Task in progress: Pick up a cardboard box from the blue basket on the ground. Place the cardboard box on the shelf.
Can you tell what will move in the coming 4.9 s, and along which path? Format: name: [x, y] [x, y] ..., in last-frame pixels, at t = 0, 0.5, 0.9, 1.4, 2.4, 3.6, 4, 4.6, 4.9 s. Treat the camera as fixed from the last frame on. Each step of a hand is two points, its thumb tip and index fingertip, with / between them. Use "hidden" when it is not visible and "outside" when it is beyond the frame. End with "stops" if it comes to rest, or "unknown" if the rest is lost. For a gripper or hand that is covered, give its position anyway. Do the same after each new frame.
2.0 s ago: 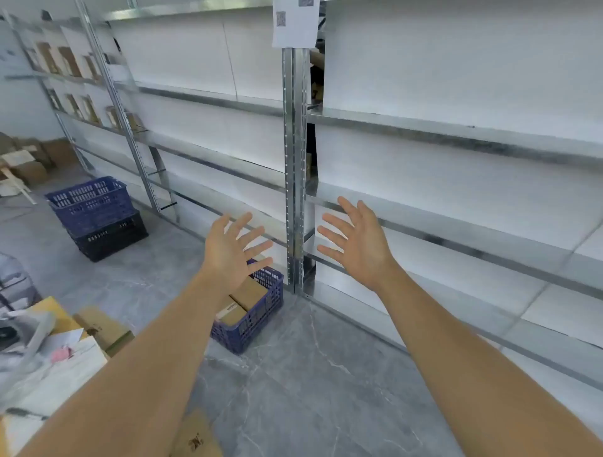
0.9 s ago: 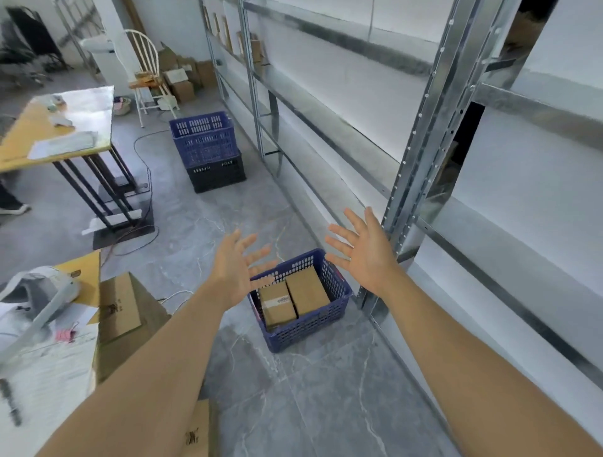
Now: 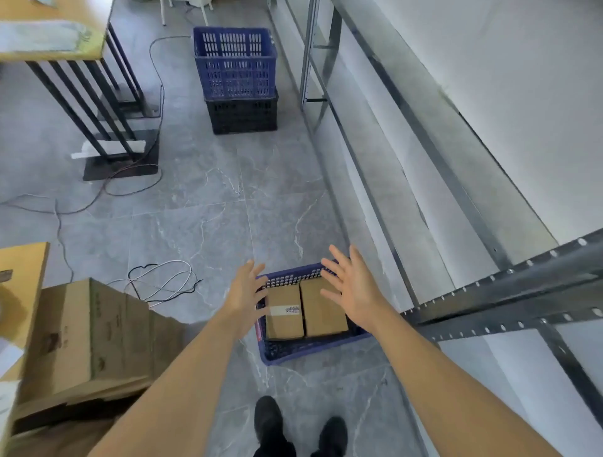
cardboard box with white printed tape: [284, 312] [284, 312] [284, 312] [284, 312] [286, 309] [301, 257] [310, 219] [333, 185] [331, 194]
left hand: [252, 260]/[263, 264] [270, 282]/[273, 287] [270, 297]/[272, 299] [268, 305]/[277, 308] [277, 304]/[270, 315] [262, 264]/[275, 259] [246, 237]/[267, 216] [319, 234]/[267, 175] [341, 242]/[298, 191]
right hand: [349, 245]/[329, 246] [314, 270]/[302, 274] [309, 289]/[303, 291] [299, 299]/[296, 304] [302, 301]/[304, 299] [340, 247]/[339, 240] [366, 217]/[356, 200] [380, 215]/[408, 157] [392, 222]/[411, 173]

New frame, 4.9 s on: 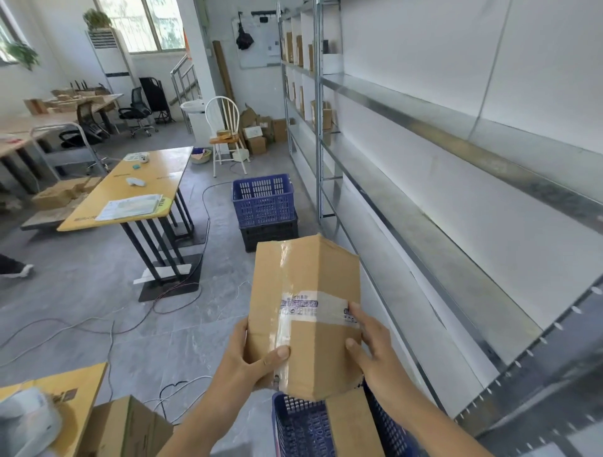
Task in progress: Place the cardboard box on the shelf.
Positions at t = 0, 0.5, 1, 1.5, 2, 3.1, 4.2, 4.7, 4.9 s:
cardboard box with white printed tape: [305, 316] [321, 313] [322, 321] [317, 317] [318, 323] [312, 315] [312, 308] [327, 310] [347, 307]
left hand: [290, 357]/[272, 320] [287, 334]/[287, 311] [325, 372]/[260, 296] [313, 380]/[270, 305] [305, 380]/[272, 311] [255, 323]/[244, 290] [293, 331]/[261, 281] [311, 348]/[277, 293] [337, 347]/[295, 286]
right hand: [346, 336]/[348, 301] [353, 328]/[345, 307] [367, 333]/[350, 326] [371, 319]/[366, 293] [368, 309]/[361, 292] [365, 303]/[355, 289] [356, 328]/[355, 293] [364, 345]/[368, 296] [384, 342]/[386, 296]

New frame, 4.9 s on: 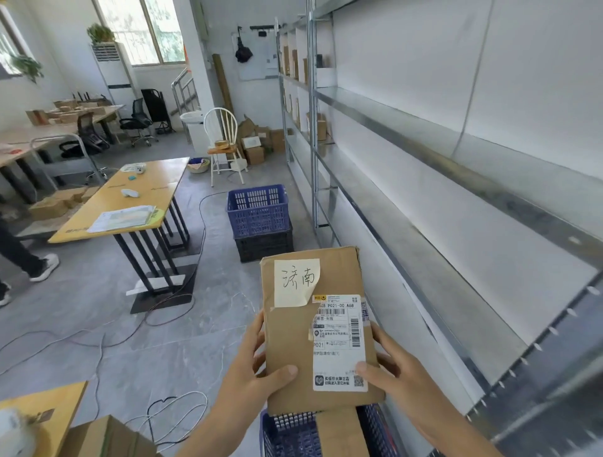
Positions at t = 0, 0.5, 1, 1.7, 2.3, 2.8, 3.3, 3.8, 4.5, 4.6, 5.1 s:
cardboard box with white printed tape: [318, 329] [397, 343] outside hidden hidden hidden hidden hidden hidden hidden hidden
left hand: [304, 373]/[268, 306] [377, 386]/[347, 304] outside/[435, 411] unknown
right hand: [354, 366]/[360, 317] [430, 388]/[451, 343] outside unknown

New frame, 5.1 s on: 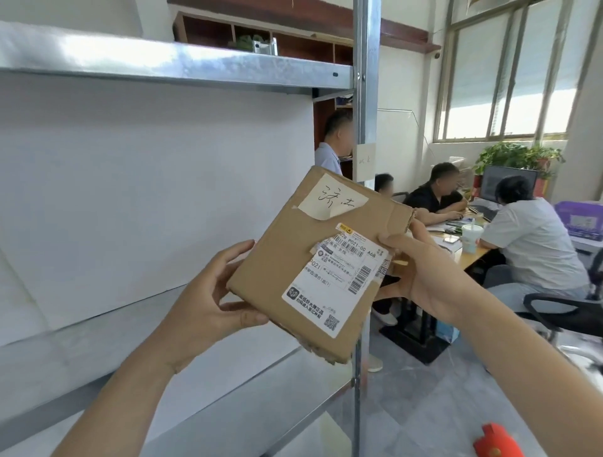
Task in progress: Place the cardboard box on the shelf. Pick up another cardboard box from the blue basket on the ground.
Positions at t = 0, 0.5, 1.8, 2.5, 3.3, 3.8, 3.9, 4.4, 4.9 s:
cardboard box with white printed tape: [322, 262] [304, 230] [305, 235] [288, 244] hidden hidden hidden hidden hidden
left hand: [269, 326]/[257, 247] [245, 226]/[225, 196] [240, 234]/[237, 224] [2, 366]/[8, 330] unknown
right hand: [377, 239]/[378, 219] [348, 207]/[351, 203] [328, 225]/[341, 197] [218, 240]/[196, 225] unknown

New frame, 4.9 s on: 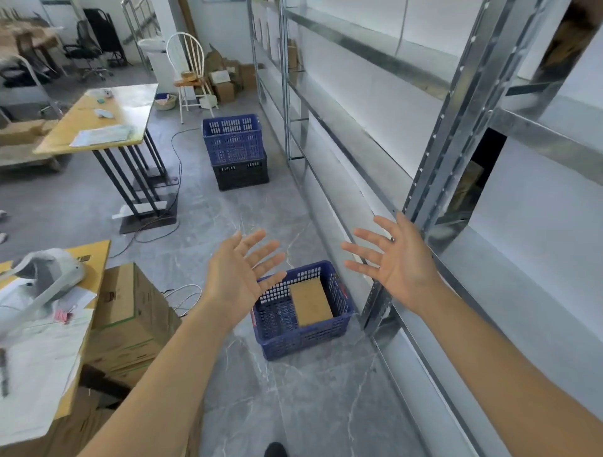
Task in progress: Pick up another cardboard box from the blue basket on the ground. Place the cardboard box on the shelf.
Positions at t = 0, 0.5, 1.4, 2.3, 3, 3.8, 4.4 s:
cardboard box with faint red print: [310, 302] [310, 302] [310, 302] [310, 302] [308, 292] [292, 199] [278, 162]
left hand: [243, 235]/[267, 234] [248, 201]/[266, 204] [276, 218]/[282, 217] [289, 286]/[286, 290] [292, 289]/[297, 290] [263, 215]/[269, 201] [254, 152]/[249, 162]
right hand: [392, 211]/[372, 216] [359, 183]/[341, 190] [332, 203]/[321, 210] [322, 274]/[322, 282] [322, 275]/[319, 282] [311, 184]/[304, 178] [310, 166]/[303, 139]

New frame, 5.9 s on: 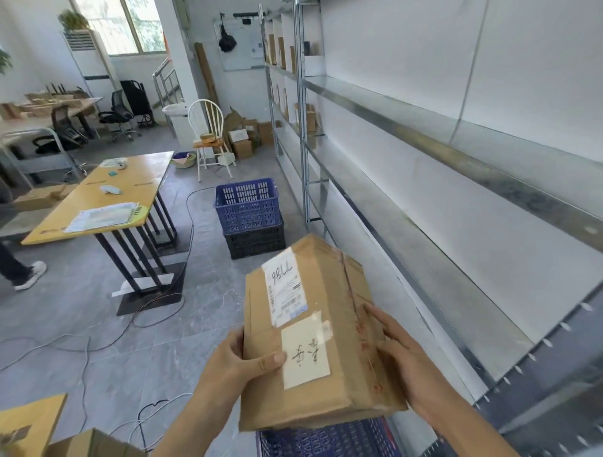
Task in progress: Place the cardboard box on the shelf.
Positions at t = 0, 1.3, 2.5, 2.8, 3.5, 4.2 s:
cardboard box with faint red print: [320, 337] [321, 289] [336, 229] [333, 233] [336, 214] [351, 230]
left hand: [289, 367]/[271, 326] [285, 316]/[271, 267] [262, 219]/[251, 188] [255, 220]/[259, 188] [285, 223]/[235, 171] [320, 266]/[283, 197]
right hand: [375, 337]/[362, 305] [378, 242]/[372, 212] [403, 245]/[400, 228] [397, 225]/[428, 172] [390, 256]/[389, 212] [400, 259]/[397, 215]

